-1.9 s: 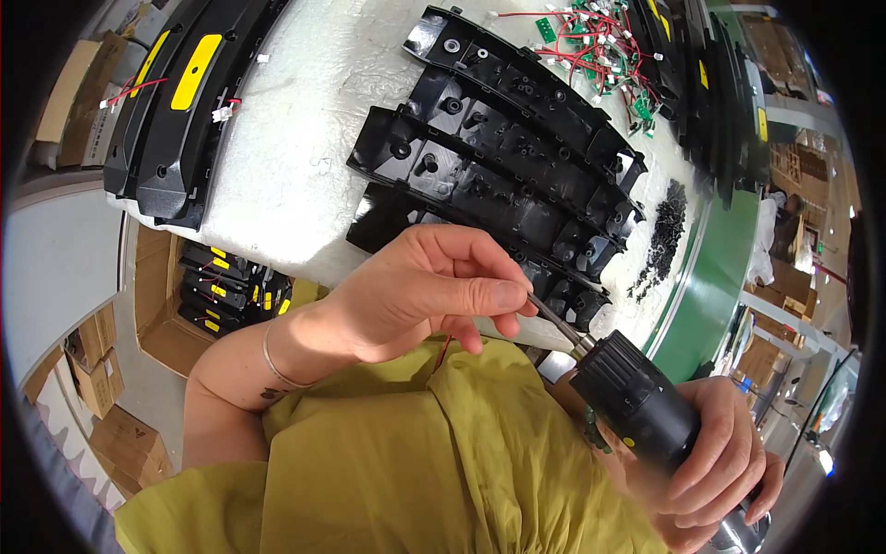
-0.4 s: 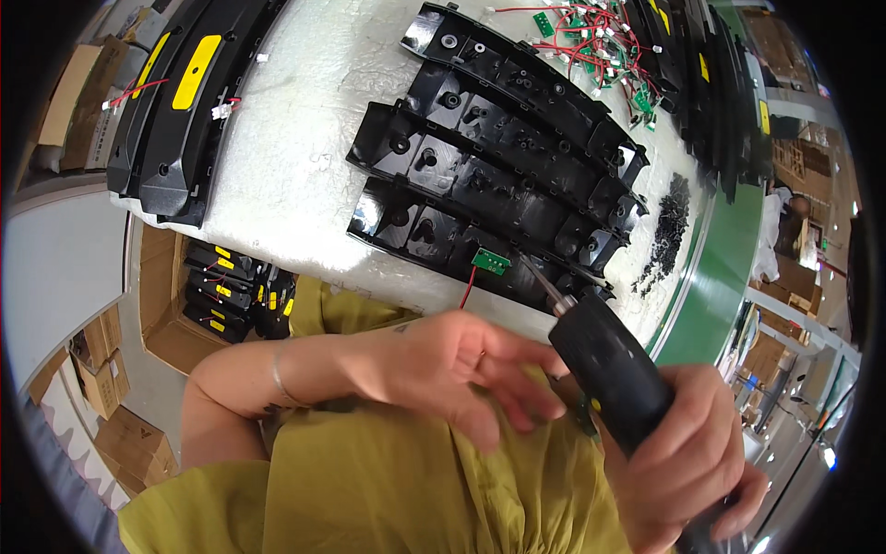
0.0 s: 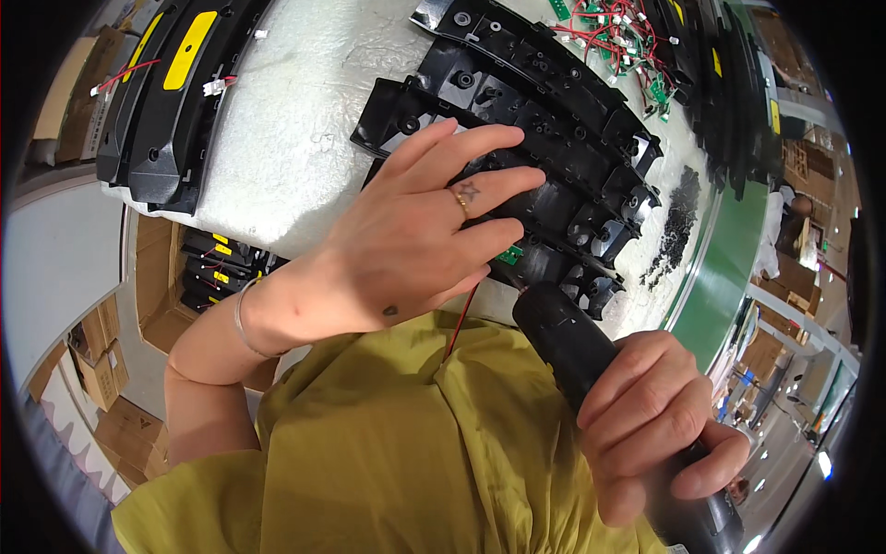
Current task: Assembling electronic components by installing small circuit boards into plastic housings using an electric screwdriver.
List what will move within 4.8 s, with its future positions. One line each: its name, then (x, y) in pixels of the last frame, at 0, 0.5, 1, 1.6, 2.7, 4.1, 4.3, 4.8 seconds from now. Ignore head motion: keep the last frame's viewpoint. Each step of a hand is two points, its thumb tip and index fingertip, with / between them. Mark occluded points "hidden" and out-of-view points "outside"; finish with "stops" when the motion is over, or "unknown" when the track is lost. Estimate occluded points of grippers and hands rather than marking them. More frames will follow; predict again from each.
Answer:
black electric screwdriver: (623, 409) (589, 402) (665, 400) (730, 344) (724, 380) stops
green circuit board with red wire: hidden hidden hidden hidden hidden (544, 5) outside (570, 22)
left hand: (474, 266)/(504, 235) (470, 257)/(486, 243) (440, 247)/(471, 227) (433, 267)/(493, 170) (632, 298)/(640, 283) (535, 6)/outside outside outside
right hand: (584, 529)/(677, 486) (528, 529)/(619, 475) (645, 498)/(709, 470) (742, 334)/(760, 321) (749, 418)/(774, 395) (742, 405)/(762, 395) stops

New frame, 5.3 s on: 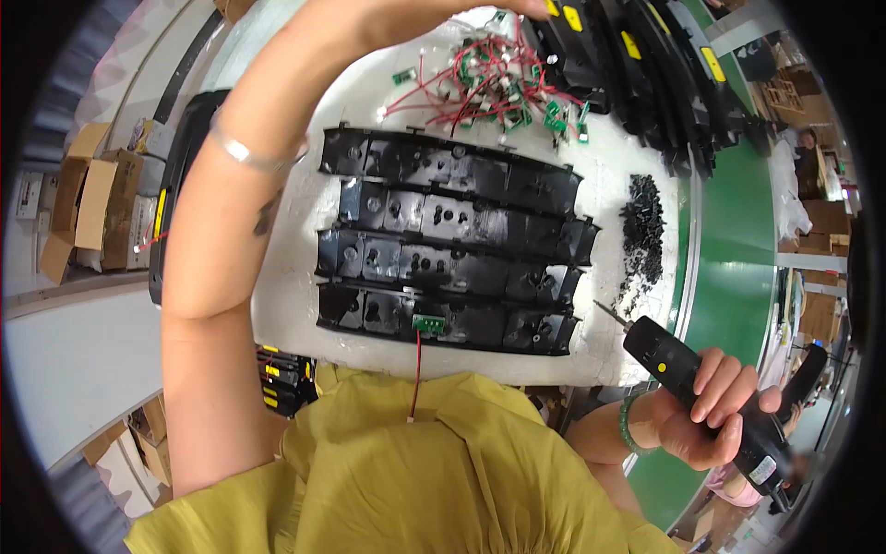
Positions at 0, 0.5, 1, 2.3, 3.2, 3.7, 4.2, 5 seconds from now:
black electric screwdriver: (706, 402) (598, 385) (550, 367) (721, 354) (722, 414) (720, 428) (709, 434) (703, 434)
green circuit board with red wire: (444, 181) (444, 264) hidden (442, 267) hidden hidden (431, 261) (431, 261)
left hand: (532, 2)/outside (428, 274)/(427, 263) (425, 284)/(423, 279) (426, 274)/(431, 261) (626, 312)/(633, 295) (629, 318)/(631, 310) (592, 315)/(603, 309) (593, 321)/(603, 309)
right hand: (733, 426)/(765, 401) (606, 443)/(681, 396) (542, 416)/(620, 375) (729, 338)/(761, 322) (745, 462)/(783, 444) (741, 486)/(780, 463) (717, 498)/(758, 479) (725, 508)/(762, 484)

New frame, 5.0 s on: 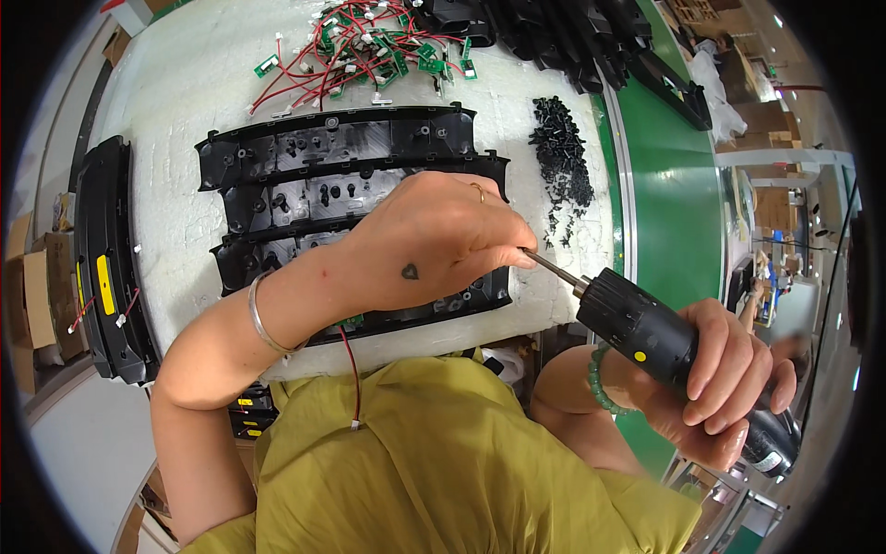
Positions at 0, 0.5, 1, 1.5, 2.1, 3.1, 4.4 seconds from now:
black electric screwdriver: (685, 360) (687, 357) (686, 350) (679, 358) (683, 364) (652, 377) (299, 357)
green circuit board with red wire: (319, 252) (319, 252) (319, 252) (319, 252) (319, 252) hidden (338, 255)
left hand: (517, 263)/(524, 247) (521, 259)/(534, 244) (504, 252)/(508, 233) (493, 253)/(501, 234) (486, 264)/(498, 238) (431, 272)/(456, 258) (323, 272)/(318, 252)
right hand: (737, 440)/(774, 402) (741, 438)/(780, 395) (741, 426)/(777, 382) (730, 446)/(775, 409) (741, 454)/(782, 405) (686, 481)/(747, 443) (303, 420)/(319, 372)

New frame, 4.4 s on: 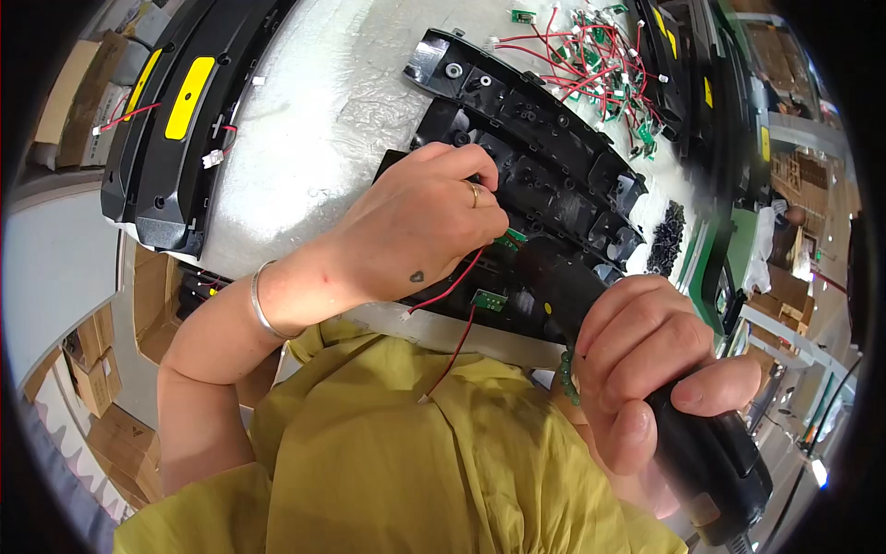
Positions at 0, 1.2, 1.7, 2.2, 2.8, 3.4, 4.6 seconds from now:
black electric screwdriver: (644, 374) (666, 395) (652, 398) (641, 390) (606, 393) (673, 406) (717, 399)
left hand: (479, 243)/(494, 225) (490, 252)/(500, 245) (484, 254)/(495, 243) (486, 226)/(491, 211) (490, 231)/(490, 223) (507, 242)/(506, 225) outside
right hand: (618, 427)/(694, 396) (683, 476)/(748, 454) (676, 492)/(724, 478) (636, 463)/(718, 430) (550, 435)/(633, 427) (679, 479)/(744, 469) (728, 440)/(764, 420)

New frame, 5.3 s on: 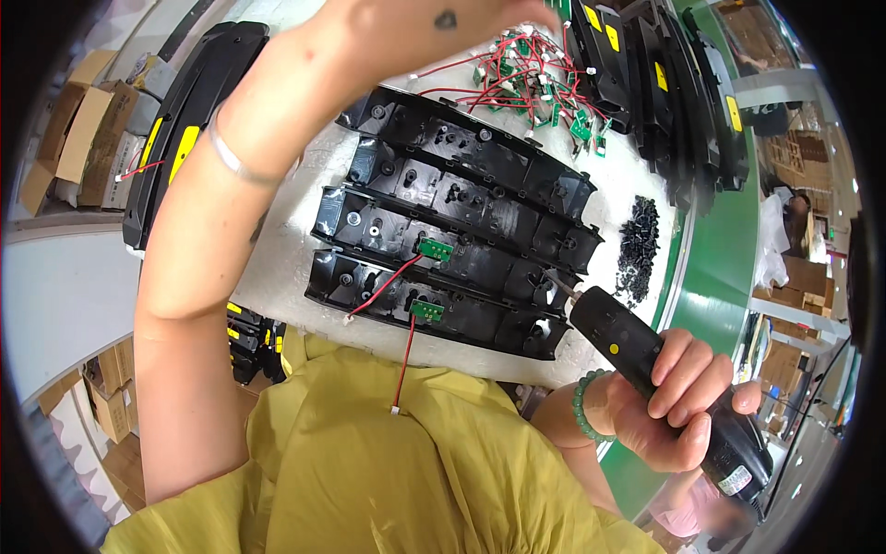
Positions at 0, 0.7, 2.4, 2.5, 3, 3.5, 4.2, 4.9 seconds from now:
black electric screwdriver: (669, 385) (655, 367) (612, 289) (604, 276) (598, 271) (699, 338) (696, 383) (699, 419)
left hand: (566, 21)/outside (474, 193)/(477, 178) (461, 209)/(460, 208) (459, 210)/(459, 209) (463, 216)/(469, 215) (465, 208)/(464, 202) (528, 259)/(546, 245) (593, 324)/(598, 312)
right hand: (700, 429)/(746, 397) (681, 418)/(737, 382) (635, 327)/(700, 266) (620, 309)/(685, 246) (575, 282)/(640, 256) (719, 338)/(766, 304) (715, 382)/(740, 364) (734, 471)/(764, 447)

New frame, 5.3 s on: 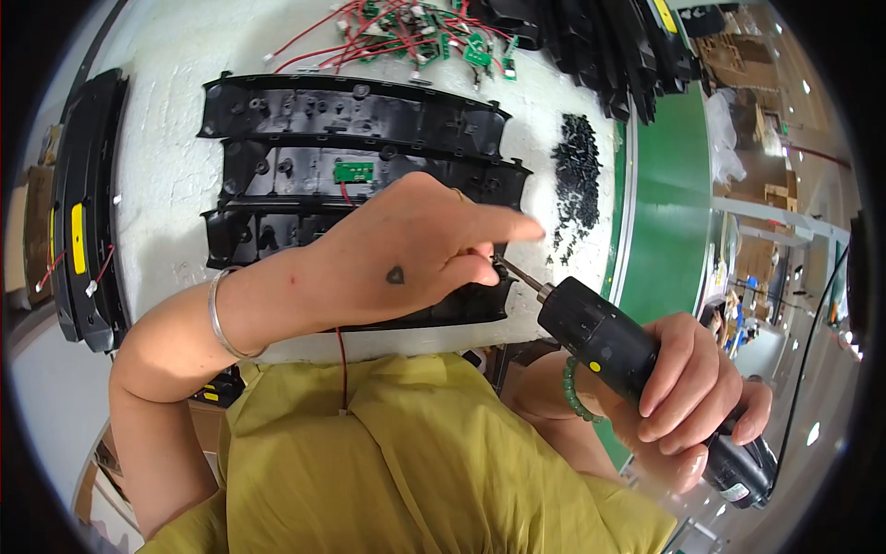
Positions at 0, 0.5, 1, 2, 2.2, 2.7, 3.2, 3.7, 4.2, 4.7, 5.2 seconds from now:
black electric screwdriver: (658, 384) (568, 340) (582, 368) (424, 222) (385, 212) (499, 243) (644, 381) (588, 359) (452, 250) (347, 252) (636, 276)
green circuit board with red wire: (353, 172) hidden hidden (370, 175) (369, 177) (351, 178) (351, 178) (351, 178) (357, 173) (356, 171) (339, 180)
left hand: (493, 278)/(503, 255) (361, 215)/(359, 187) (363, 226)/(374, 200) (336, 181)/(337, 165) (334, 181)/(334, 168) (330, 172)/(320, 152) (340, 170)/(360, 185) (337, 185)/(347, 138) (337, 178)/(350, 152) (337, 180)/(349, 156) (314, 186)/(331, 162)
right hand: (686, 473)/(735, 443) (637, 474)/(747, 426) (638, 499)/(746, 450) (463, 246)/(515, 87) (407, 229)/(443, 94) (602, 373)/(764, 228) (723, 542)/(791, 486) (719, 513)/(785, 481) (450, 267)/(573, 140) (302, 288)/(386, 193) (707, 344)/(804, 269)

